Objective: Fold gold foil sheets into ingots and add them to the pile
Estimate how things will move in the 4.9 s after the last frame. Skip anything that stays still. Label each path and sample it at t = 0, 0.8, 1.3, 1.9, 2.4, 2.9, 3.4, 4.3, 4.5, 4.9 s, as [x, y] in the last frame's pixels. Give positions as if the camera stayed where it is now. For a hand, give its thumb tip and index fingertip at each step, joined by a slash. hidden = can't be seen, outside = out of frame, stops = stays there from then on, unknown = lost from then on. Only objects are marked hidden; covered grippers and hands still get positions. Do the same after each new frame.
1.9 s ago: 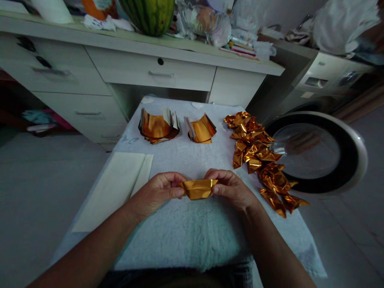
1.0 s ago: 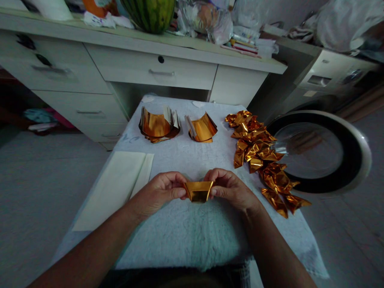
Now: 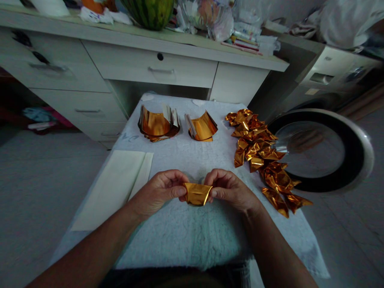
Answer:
folded gold foil ingot: [197, 194] [196, 193] [200, 182] [194, 180] [192, 180] stops
left hand: [187, 190]/[188, 186] [189, 189]/[184, 189] [185, 190]/[188, 194] [187, 183]/[189, 176] [184, 177]/[188, 176] [185, 179]/[190, 178] [185, 179]/[189, 178] stops
right hand: [210, 195]/[210, 189] [208, 191]/[211, 188] [211, 173]/[208, 175] [203, 177]/[204, 180] [203, 178]/[201, 180] [204, 177]/[202, 179] [204, 177]/[202, 180] stops

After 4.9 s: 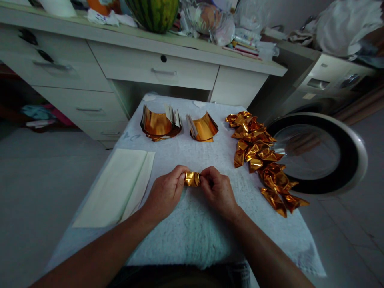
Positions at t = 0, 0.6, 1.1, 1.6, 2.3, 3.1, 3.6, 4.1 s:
folded gold foil ingot: [192, 179] [196, 175] [272, 155] [276, 155] stops
gold foil sheet with white back: [203, 128] [203, 128] [203, 128] [203, 128] [203, 128] [204, 128] [205, 129] [209, 133]
left hand: [185, 175]/[189, 177] [184, 175]/[188, 168] [189, 177]/[190, 170] [190, 178]/[191, 172] [190, 178]/[192, 174] stops
right hand: [202, 179]/[201, 180] [211, 178]/[208, 178] [277, 158]/[275, 153] [291, 155]/[290, 149] [216, 147]/[216, 147] [216, 132]/[215, 137] [219, 136]/[215, 137] [228, 137]/[226, 143]

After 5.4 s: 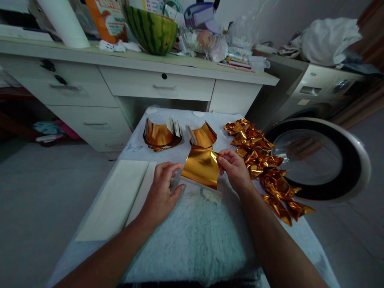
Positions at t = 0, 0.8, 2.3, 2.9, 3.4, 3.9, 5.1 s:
gold foil sheet with white back: [201, 167] [193, 175] [193, 178] [195, 176] [196, 182] [195, 181] [196, 185]
left hand: [179, 185]/[183, 168] [180, 191]/[186, 193] [180, 184]/[178, 176] [181, 183]/[179, 163] [180, 196]/[193, 179] [189, 190]/[189, 188] [186, 184]/[183, 186]
right hand: [217, 157]/[220, 157] [211, 163]/[211, 160] [208, 166]/[207, 167] [213, 166]/[212, 162] [212, 187]/[203, 183] [206, 185]/[204, 191] [206, 174]/[208, 174]

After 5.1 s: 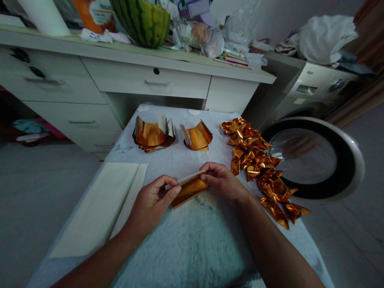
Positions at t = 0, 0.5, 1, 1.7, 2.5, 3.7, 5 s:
left hand: [178, 189]/[176, 191] [178, 187]/[176, 191] [177, 186]/[175, 190] [178, 187]/[178, 183] [178, 187]/[178, 186] [178, 187]/[179, 187] [181, 193]/[191, 191]

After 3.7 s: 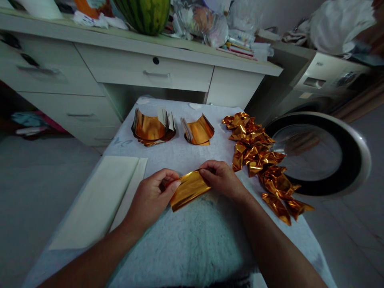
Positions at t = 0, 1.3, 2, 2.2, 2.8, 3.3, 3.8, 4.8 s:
gold foil sheet with white back: [190, 190] [187, 189] [192, 180] [187, 181] [183, 184] [184, 185] [183, 188] [183, 189]
left hand: [179, 182]/[180, 182] [182, 188]/[191, 186] [204, 207]/[200, 192] [204, 211]/[204, 191] [208, 233]/[205, 193] [202, 231]/[198, 201] [180, 228]/[180, 209] [169, 220]/[174, 211]
right hand: [200, 172]/[199, 177] [198, 173]/[196, 172] [204, 172]/[193, 174] [203, 172]/[192, 174] [200, 181]/[194, 175] [203, 185]/[195, 178] [192, 196]/[194, 177] [202, 192]/[193, 176]

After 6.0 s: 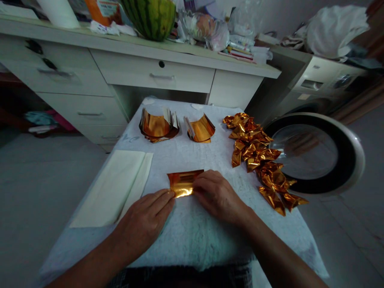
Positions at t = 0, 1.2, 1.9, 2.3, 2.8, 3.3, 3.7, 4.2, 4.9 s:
gold foil sheet with white back: [185, 183] [192, 164] [190, 175] [194, 170] [190, 175] stops
left hand: [165, 208]/[175, 201] [185, 177]/[191, 172] [187, 186]/[189, 189] [185, 180]/[190, 179] [185, 184]/[188, 186] [182, 180]/[182, 187] [181, 180]/[180, 185] [179, 178]/[177, 184] [179, 179]/[176, 185]
right hand: [198, 194]/[192, 191] [207, 173]/[201, 172] [205, 180]/[200, 182] [207, 176]/[204, 175] [207, 184]/[200, 183] [201, 178]/[201, 181] [201, 175]/[203, 179] stops

